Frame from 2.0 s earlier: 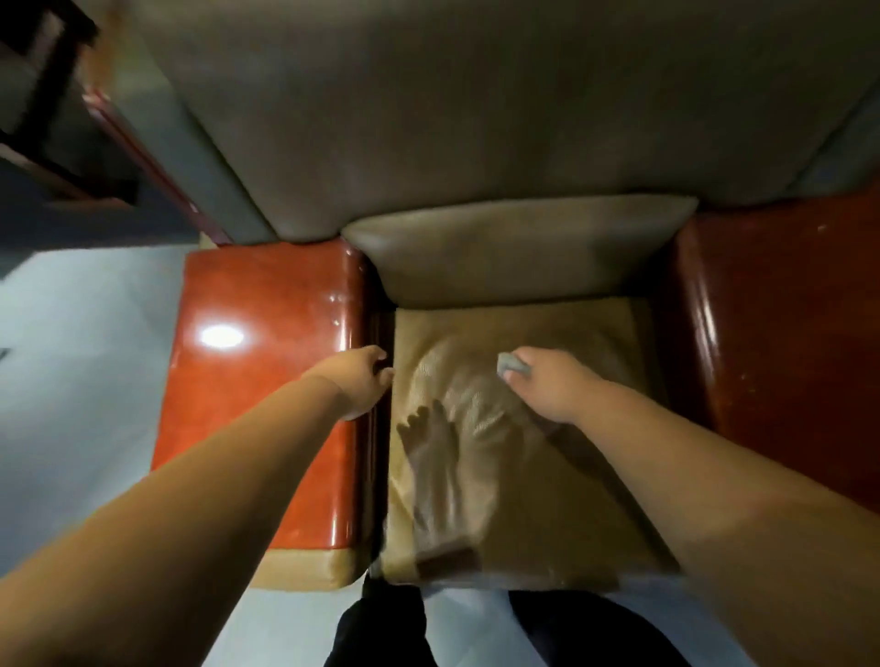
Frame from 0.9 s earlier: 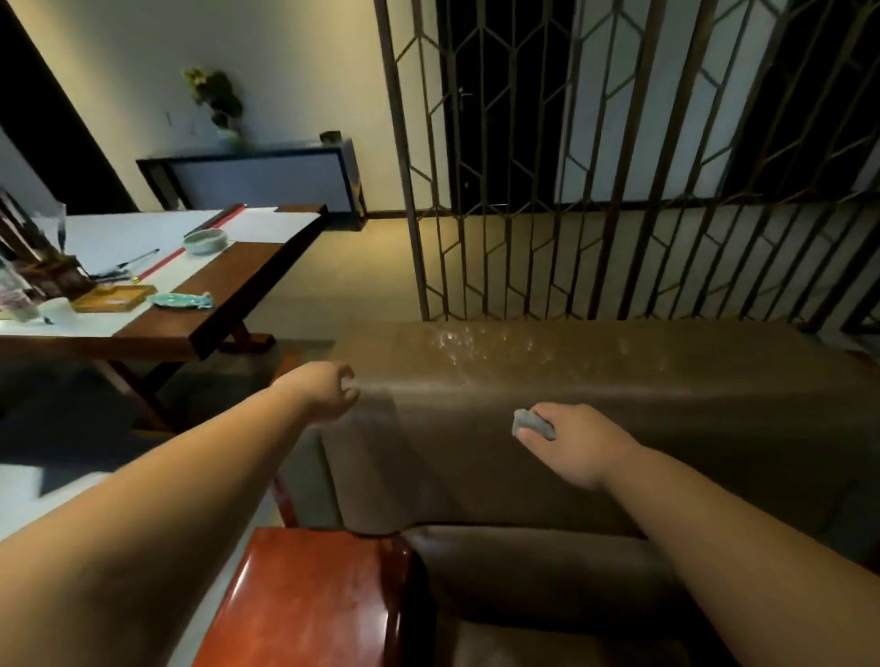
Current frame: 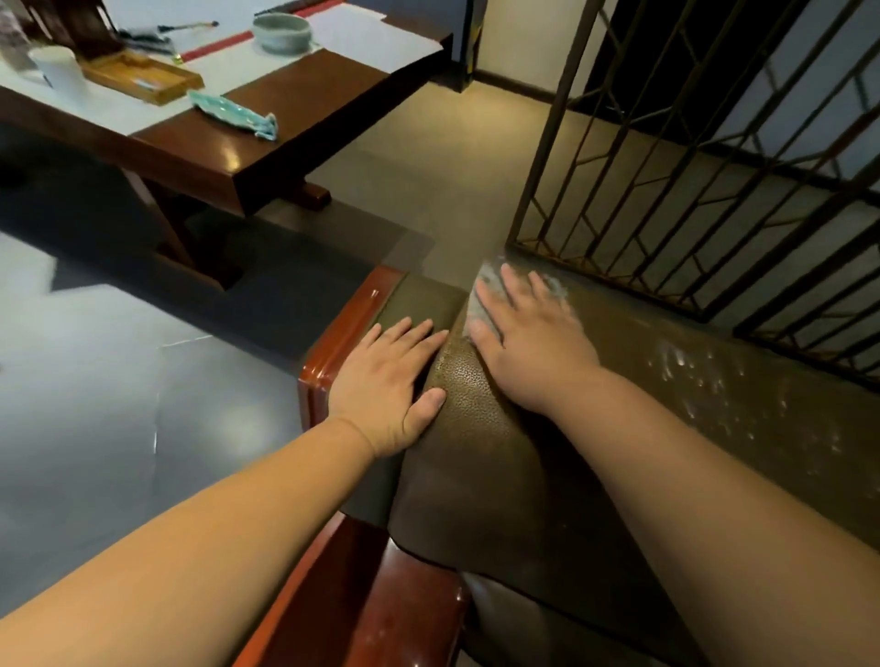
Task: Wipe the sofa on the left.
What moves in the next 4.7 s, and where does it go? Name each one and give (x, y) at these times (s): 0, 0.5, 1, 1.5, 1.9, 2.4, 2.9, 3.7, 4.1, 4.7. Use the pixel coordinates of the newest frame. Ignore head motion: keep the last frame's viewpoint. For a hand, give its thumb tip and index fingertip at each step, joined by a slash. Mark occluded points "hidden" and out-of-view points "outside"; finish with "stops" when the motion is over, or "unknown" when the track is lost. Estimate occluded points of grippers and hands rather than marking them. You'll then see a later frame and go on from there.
small gray cleaning cloth: (517, 303) (504, 324) (495, 395) (511, 404) (528, 425) (581, 398) (656, 316) (653, 381) (638, 378) (791, 413)
left hand: (453, 382)/(442, 337) (451, 384)/(444, 338) (450, 379)/(444, 334) (447, 378)/(442, 331) (445, 383)/(440, 336) (519, 329)/(503, 292) (521, 329)/(502, 294) stops
right hand: (476, 321)/(481, 278) (472, 349)/(477, 300) (453, 444)/(454, 374) (472, 469)/(468, 393) (489, 489)/(485, 407) (560, 436)/(552, 367) (622, 320)/(635, 287) (627, 408)/(636, 341) (610, 411)/(608, 343) (746, 420)/(766, 372)

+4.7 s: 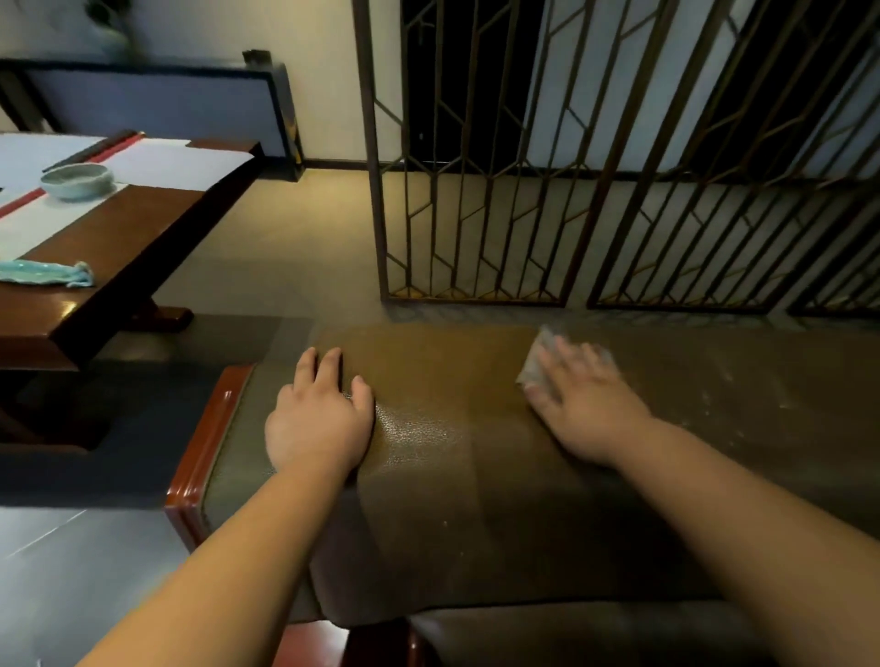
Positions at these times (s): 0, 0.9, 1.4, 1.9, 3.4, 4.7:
small gray cleaning cloth: (558, 362) (614, 378) (549, 378) (599, 445) (773, 351) outside
left hand: (357, 375)/(334, 349) (500, 390)/(477, 357) (497, 391)/(475, 360) (496, 390)/(473, 360) (609, 392)/(581, 364) (642, 386)/(623, 369)
right hand: (530, 379)/(539, 339) (589, 399)/(584, 358) (527, 408)/(519, 362) (591, 494)/(579, 424) (747, 349)/(748, 319) outside

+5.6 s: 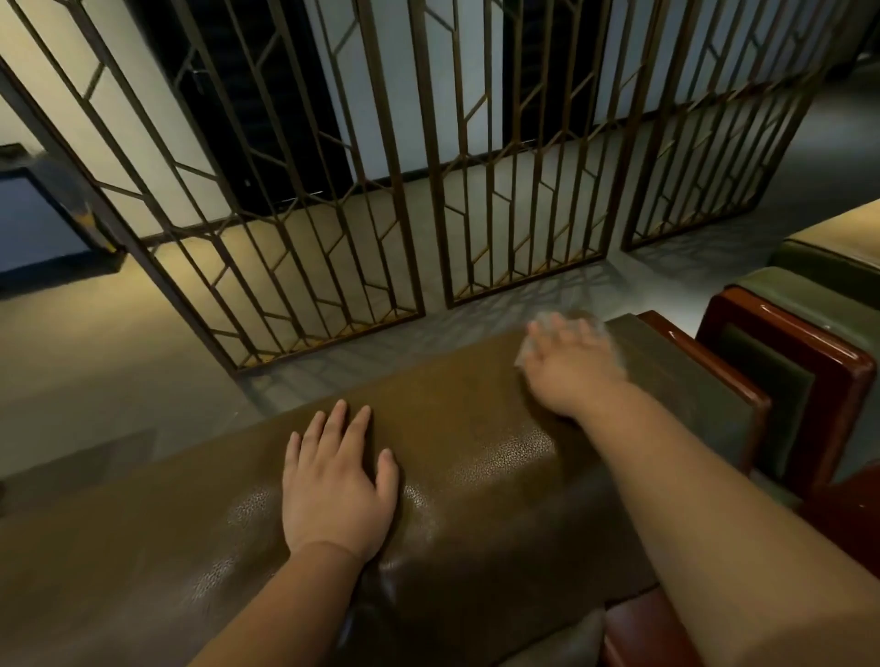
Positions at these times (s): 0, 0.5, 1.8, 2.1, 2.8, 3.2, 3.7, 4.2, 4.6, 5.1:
small gray cleaning cloth: (557, 344) (539, 364) (610, 489) (668, 483) (602, 539) (618, 569) (631, 575) (660, 576) (635, 543) (663, 511)
left hand: (387, 444)/(365, 403) (387, 445)/(364, 403) (394, 440)/(367, 407) (401, 445)/(375, 406) (558, 491)/(573, 424) stops
right hand: (527, 345)/(532, 319) (508, 374)/(514, 334) (564, 491)/(606, 470) (633, 461)/(685, 457) (540, 543)/(601, 512) (576, 547)/(629, 539) (612, 543)/(632, 550) (649, 542)/(663, 551) (618, 530)/(651, 518) (661, 513)/(683, 486)

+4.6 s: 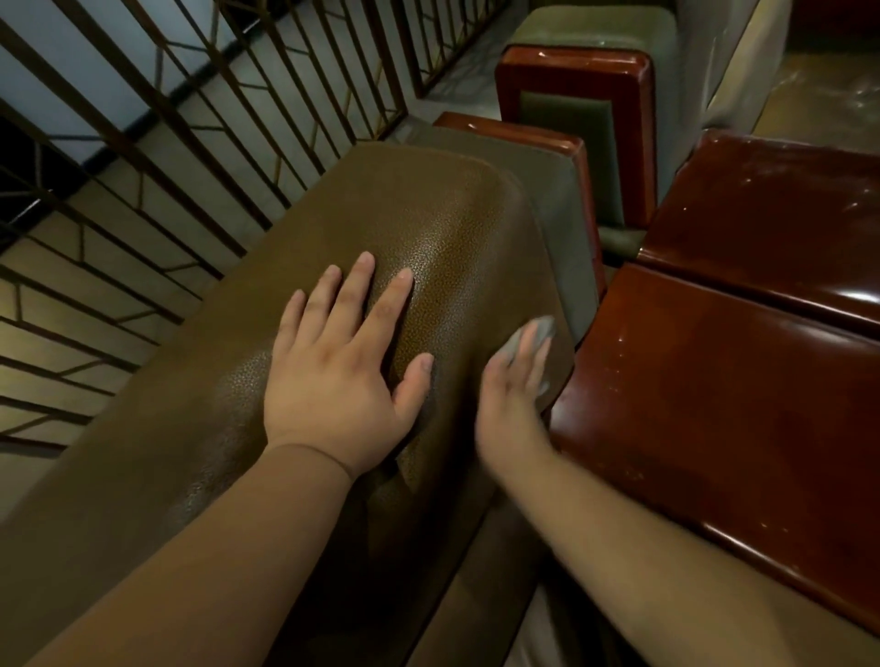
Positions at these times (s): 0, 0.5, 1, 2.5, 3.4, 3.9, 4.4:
small gray cleaning cloth: (527, 351) (534, 304) (523, 346) (442, 577) outside outside outside
left hand: (420, 350)/(397, 272) (419, 350)/(398, 272) (413, 337)/(396, 271) (288, 508)/(231, 428) outside outside outside
right hand: (502, 350)/(532, 319) (529, 305)/(543, 269) (492, 323)/(529, 300) (380, 625)/(438, 538) outside outside outside/(326, 665)

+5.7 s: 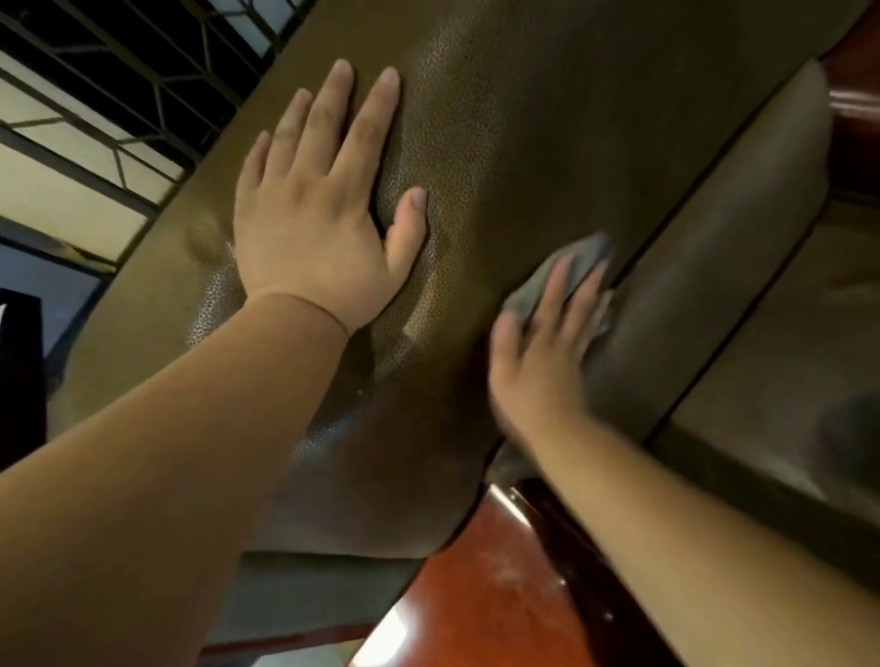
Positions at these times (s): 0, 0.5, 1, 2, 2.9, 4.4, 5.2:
small gray cleaning cloth: (561, 286) (487, 224) (390, 370) (385, 573) (555, 411) (721, 223) (767, 144)
left hand: (412, 183)/(378, 76) (246, 362)/(247, 268) (258, 361)/(246, 264) (291, 383)/(260, 284) (494, 456)/(513, 394) (619, 397)/(624, 318) (602, 410)/(626, 339)
right hand: (517, 302)/(569, 264) (412, 234)/(494, 171) (321, 396)/(410, 333) (324, 605)/(406, 533) (528, 443)/(551, 376) (698, 242)/(707, 194) (737, 158)/(755, 122)

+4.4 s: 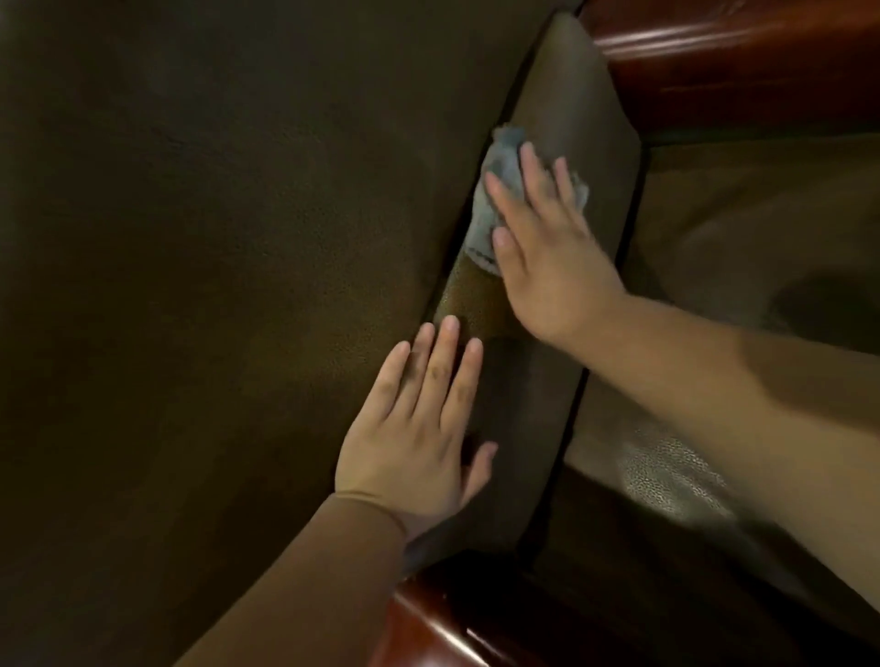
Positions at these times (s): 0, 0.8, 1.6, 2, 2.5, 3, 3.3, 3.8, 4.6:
small gray cleaning cloth: (518, 201) (539, 104) (535, 199) (551, 154) (610, 169) (646, 138) (583, 297) (546, 375) (522, 463)
left hand: (485, 434)/(458, 339) (478, 453)/(476, 359) (502, 359)/(478, 278) (524, 284)/(503, 187) (537, 273)/(506, 187) (543, 301)/(528, 225) (541, 300)/(528, 221) (552, 295)/(527, 223) (439, 578)/(418, 494)
right hand: (501, 229)/(495, 174) (511, 127)/(523, 86) (519, 236)/(511, 175) (523, 201)/(519, 149) (575, 191)/(604, 149) (620, 133)/(650, 126) (547, 341)/(560, 295) (521, 400)/(545, 341) (483, 447)/(544, 437)

